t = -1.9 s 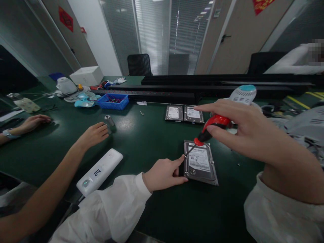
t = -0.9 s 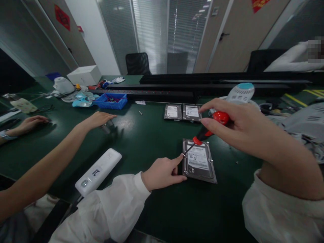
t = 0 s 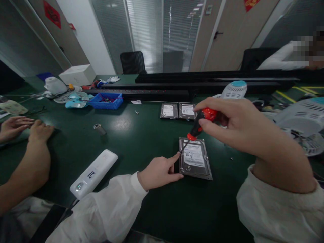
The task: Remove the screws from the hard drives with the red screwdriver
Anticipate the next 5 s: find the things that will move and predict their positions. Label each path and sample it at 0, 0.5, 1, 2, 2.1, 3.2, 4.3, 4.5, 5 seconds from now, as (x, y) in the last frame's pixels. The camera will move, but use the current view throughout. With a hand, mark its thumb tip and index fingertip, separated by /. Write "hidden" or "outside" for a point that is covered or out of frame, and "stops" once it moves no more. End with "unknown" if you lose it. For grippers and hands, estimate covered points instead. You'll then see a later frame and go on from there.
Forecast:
red and black screwdriver: (197, 127) (197, 129) (196, 130) (198, 130) (198, 129) (264, 128) (226, 182) stops
right hand: (199, 121)/(196, 118) (199, 123)/(193, 111) (195, 121)/(189, 109) (199, 123)/(193, 108) (200, 126)/(193, 110) (261, 134)/(265, 118) (247, 162)/(243, 160) (234, 157)/(236, 159) (235, 159)/(234, 162)

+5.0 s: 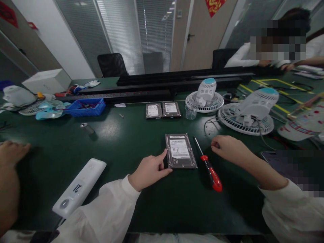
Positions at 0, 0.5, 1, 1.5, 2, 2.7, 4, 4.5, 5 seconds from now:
small silver screw: hidden hidden (198, 135) (166, 134) stops
right hand: (214, 146)/(213, 148) (212, 144)/(211, 147) (199, 136)/(198, 137) (165, 135)/(167, 134) stops

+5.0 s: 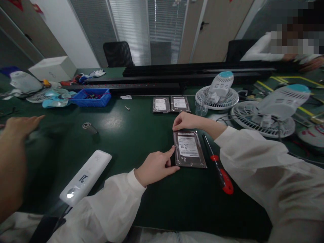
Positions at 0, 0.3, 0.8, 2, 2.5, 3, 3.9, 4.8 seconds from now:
red and black screwdriver: (219, 167) (219, 167) (219, 167) (217, 166) (246, 141) outside (200, 110) (193, 112)
left hand: (177, 168)/(177, 147) (177, 168)/(177, 147) (177, 168)/(177, 146) (164, 135)/(163, 131) (170, 132)/(168, 126) (176, 132)/(175, 129) (182, 142)/(179, 137) (183, 142)/(180, 139)
right hand: (171, 129)/(174, 130) (172, 130)/(174, 130) (173, 130)/(175, 132) (212, 176)/(223, 173) unknown

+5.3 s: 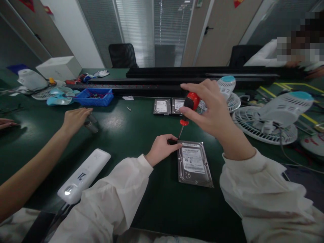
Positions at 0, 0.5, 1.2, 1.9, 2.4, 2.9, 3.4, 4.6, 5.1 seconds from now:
right hand: (181, 109)/(180, 85) (189, 104)/(179, 82) (193, 103)/(178, 87) (192, 104)/(179, 87) (187, 106)/(179, 89) (184, 108)/(179, 93) (194, 101)/(179, 84) (194, 101)/(183, 89) (189, 103)/(183, 88)

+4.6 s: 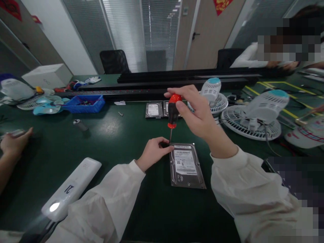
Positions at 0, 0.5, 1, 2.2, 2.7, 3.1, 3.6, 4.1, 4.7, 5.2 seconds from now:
right hand: (176, 104)/(165, 93) (172, 107)/(165, 91) (175, 107)/(162, 91) (174, 107)/(164, 89) (171, 110)/(165, 91) (173, 108)/(163, 87) (174, 109)/(163, 88) (170, 109)/(168, 99) (174, 113)/(162, 96) (173, 112)/(162, 88)

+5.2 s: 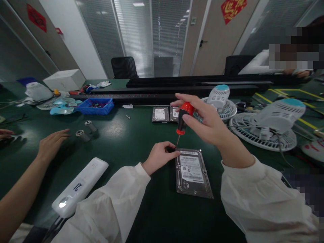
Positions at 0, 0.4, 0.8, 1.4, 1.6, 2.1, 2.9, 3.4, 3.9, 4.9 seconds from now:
right hand: (182, 118)/(173, 95) (182, 117)/(171, 97) (181, 116)/(174, 97) (179, 118)/(174, 98) (180, 116)/(175, 100) (179, 115)/(175, 96) (181, 114)/(177, 97) (182, 112)/(176, 97) (187, 109)/(175, 95) (179, 115)/(177, 103)

